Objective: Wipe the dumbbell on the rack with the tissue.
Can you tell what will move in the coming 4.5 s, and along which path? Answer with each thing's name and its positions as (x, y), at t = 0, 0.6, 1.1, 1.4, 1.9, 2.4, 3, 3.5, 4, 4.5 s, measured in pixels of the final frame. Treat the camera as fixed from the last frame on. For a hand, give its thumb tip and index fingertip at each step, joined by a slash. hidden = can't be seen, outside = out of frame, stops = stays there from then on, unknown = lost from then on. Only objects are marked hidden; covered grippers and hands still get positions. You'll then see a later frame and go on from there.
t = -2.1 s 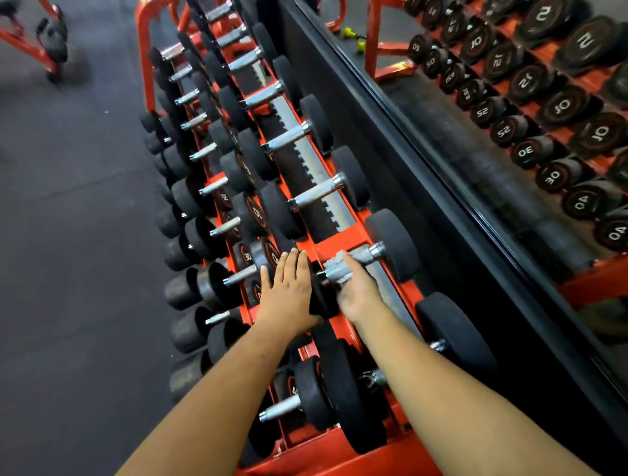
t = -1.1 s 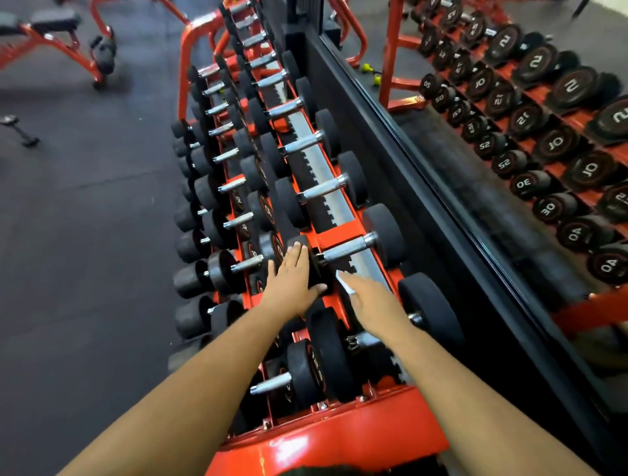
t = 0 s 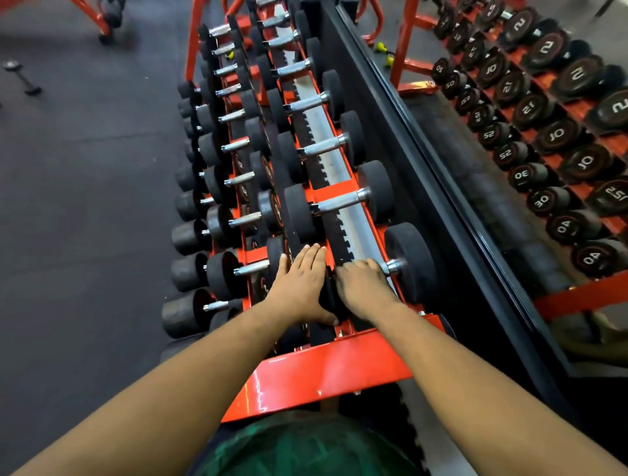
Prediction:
white tissue: hidden (352, 277) (348, 275) (352, 292) (371, 273) (377, 271) (375, 271) (361, 274) (378, 268) (381, 265)
right hand: (339, 278)/(341, 278) (345, 296)/(365, 275) (353, 294)/(347, 267) (357, 316)/(341, 287) (379, 260)/(374, 260) (382, 259)/(380, 259) (383, 256)/(378, 260) (368, 264)/(361, 264) (388, 255)/(377, 256) (378, 273)/(375, 256)

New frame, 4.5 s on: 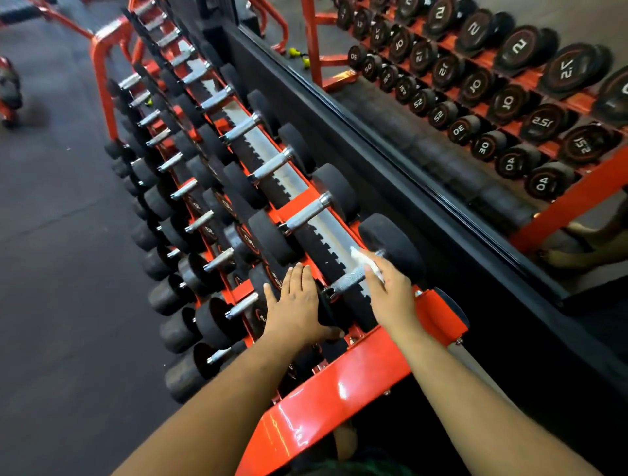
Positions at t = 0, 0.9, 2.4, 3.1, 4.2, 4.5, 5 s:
white tissue: (366, 263) (366, 277) (361, 268) (338, 282) outside outside outside
left hand: (343, 330)/(303, 262) (343, 329)/(303, 261) (344, 328)/(303, 260) (335, 335)/(303, 265) outside outside/(58, 471) outside
right hand: (366, 272)/(357, 256) (378, 298)/(365, 272) (362, 254)/(355, 255) (340, 318)/(326, 283) outside/(143, 460) outside outside

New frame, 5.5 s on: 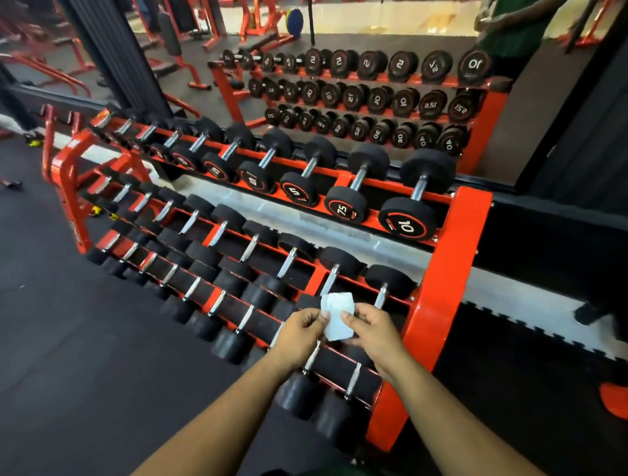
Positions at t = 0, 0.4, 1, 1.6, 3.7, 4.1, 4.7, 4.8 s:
white tissue: (338, 316) (354, 297) (354, 297) (388, 308) hidden hidden (364, 293) (374, 302)
left hand: (328, 312)/(325, 334) (349, 296)/(347, 304) (337, 294)/(334, 302) (380, 329)/(348, 308) stops
right hand: (343, 314)/(337, 310) (358, 298)/(357, 305) (356, 295)/(356, 293) (387, 306)/(385, 303) unknown

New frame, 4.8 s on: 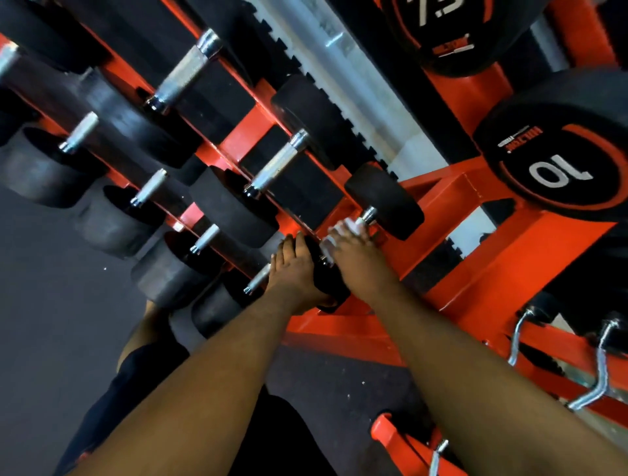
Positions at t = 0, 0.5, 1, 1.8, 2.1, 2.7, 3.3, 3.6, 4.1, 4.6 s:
white tissue: (345, 231) (355, 220) (344, 236) (347, 227) (330, 245) (358, 221) (334, 249) (265, 176) (263, 174) (276, 157)
left hand: (338, 300)/(293, 230) (336, 299)/(293, 230) (336, 301)/(295, 230) (332, 300)/(296, 229) (333, 299)/(295, 228) (332, 299)/(296, 229) (297, 271)/(284, 220) (260, 230)/(209, 161) (268, 232)/(208, 158) (262, 234)/(213, 154)
right hand: (341, 256)/(328, 246) (356, 251)/(348, 236) (336, 255)/(327, 245) (350, 218)/(349, 219) (321, 245)/(325, 244) (363, 235)/(354, 215) (344, 268)/(332, 238) (283, 199)/(264, 175) (271, 209)/(249, 186) (282, 190)/(264, 155)

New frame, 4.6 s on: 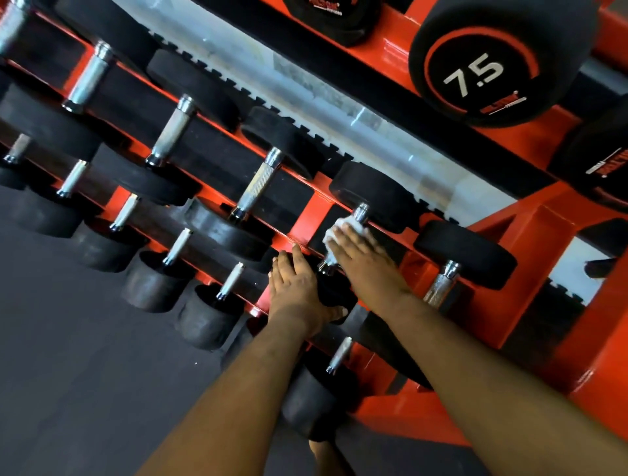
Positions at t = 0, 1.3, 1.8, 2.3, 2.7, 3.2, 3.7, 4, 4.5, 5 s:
white tissue: (342, 233) (352, 230) (354, 233) (333, 244) (330, 252) (346, 246) (332, 246) (340, 236) (354, 238) (348, 256)
right hand: (353, 262)/(331, 233) (348, 223)/(342, 224) (349, 224)/(347, 222) (330, 234)/(330, 229) (328, 250)/(323, 252) (348, 253)/(341, 238) (346, 271)/(319, 249) (343, 267)/(326, 240) (357, 231)/(355, 225) (334, 253)/(337, 258)

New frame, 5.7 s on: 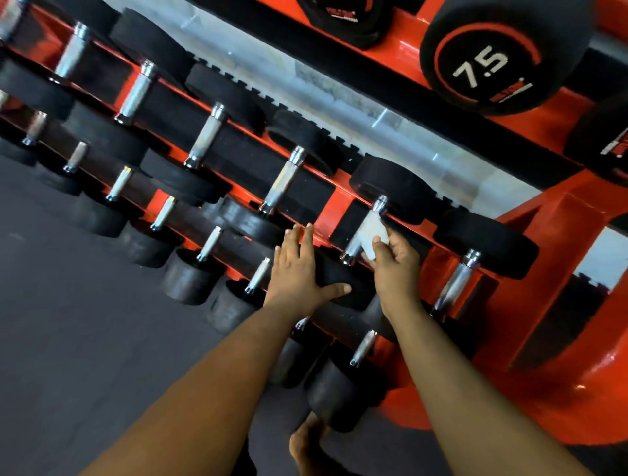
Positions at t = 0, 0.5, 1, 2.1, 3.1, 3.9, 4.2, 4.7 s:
white tissue: (373, 235) (264, 189) (273, 184) (273, 194) (277, 181) (286, 181) stops
left hand: (351, 285)/(304, 221) (279, 240)/(226, 186) (280, 231)/(229, 183) (277, 231)/(233, 181) stops
right hand: (376, 242)/(374, 224) (282, 192)/(262, 181) (283, 203)/(272, 176) (274, 211)/(273, 202) (301, 199)/(276, 183) (284, 158)/(283, 166) (289, 163)/(285, 169) (280, 154)/(282, 163)

